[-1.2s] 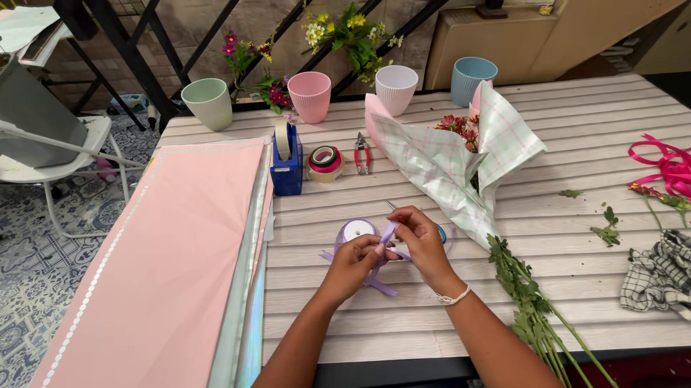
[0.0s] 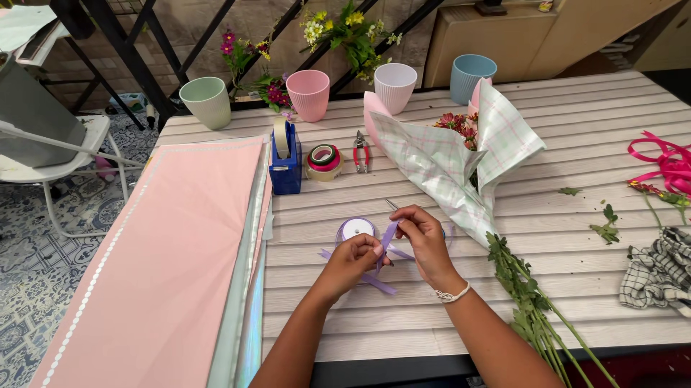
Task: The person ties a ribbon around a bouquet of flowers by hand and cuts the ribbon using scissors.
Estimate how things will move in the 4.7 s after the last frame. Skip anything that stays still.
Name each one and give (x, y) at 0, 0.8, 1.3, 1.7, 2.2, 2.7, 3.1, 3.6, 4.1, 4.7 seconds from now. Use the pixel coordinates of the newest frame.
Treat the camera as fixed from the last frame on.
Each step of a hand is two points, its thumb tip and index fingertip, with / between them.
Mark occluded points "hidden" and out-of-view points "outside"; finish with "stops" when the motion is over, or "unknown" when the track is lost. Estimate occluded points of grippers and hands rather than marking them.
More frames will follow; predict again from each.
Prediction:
lavender ribbon piece: (387, 238) (380, 236) (375, 242) (375, 245) (373, 245) (372, 242) (372, 244) (371, 248) (370, 248) (374, 232)
left hand: (382, 247)/(383, 250) (367, 248)/(369, 241) (361, 248)/(367, 242) (364, 252)/(371, 243) (369, 250)/(370, 239) (371, 244)/(370, 235) (370, 244)/(371, 243) (367, 248)/(370, 248) (364, 247)/(369, 246) (373, 237)/(372, 231)
right hand: (398, 219)/(392, 217) (396, 222)/(397, 210) (383, 251)/(382, 216) (379, 248)/(378, 245) (378, 244)/(377, 245) (377, 243)/(379, 246) (377, 244)/(378, 247) (374, 250)/(372, 245) (376, 250)/(373, 248) (373, 236)/(374, 237)

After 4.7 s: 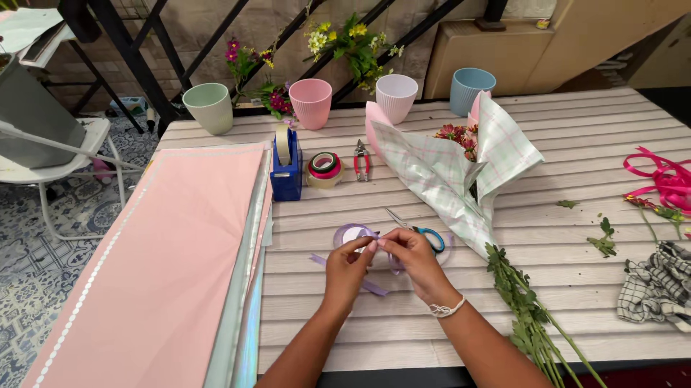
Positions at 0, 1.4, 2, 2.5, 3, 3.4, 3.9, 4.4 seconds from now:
left hand: (376, 245)/(374, 239) (378, 252)/(380, 251) (382, 249)/(383, 246) (389, 254)/(380, 248) (381, 248)/(383, 246) (380, 248)/(383, 244) (375, 246)/(378, 243) (374, 243)/(376, 242)

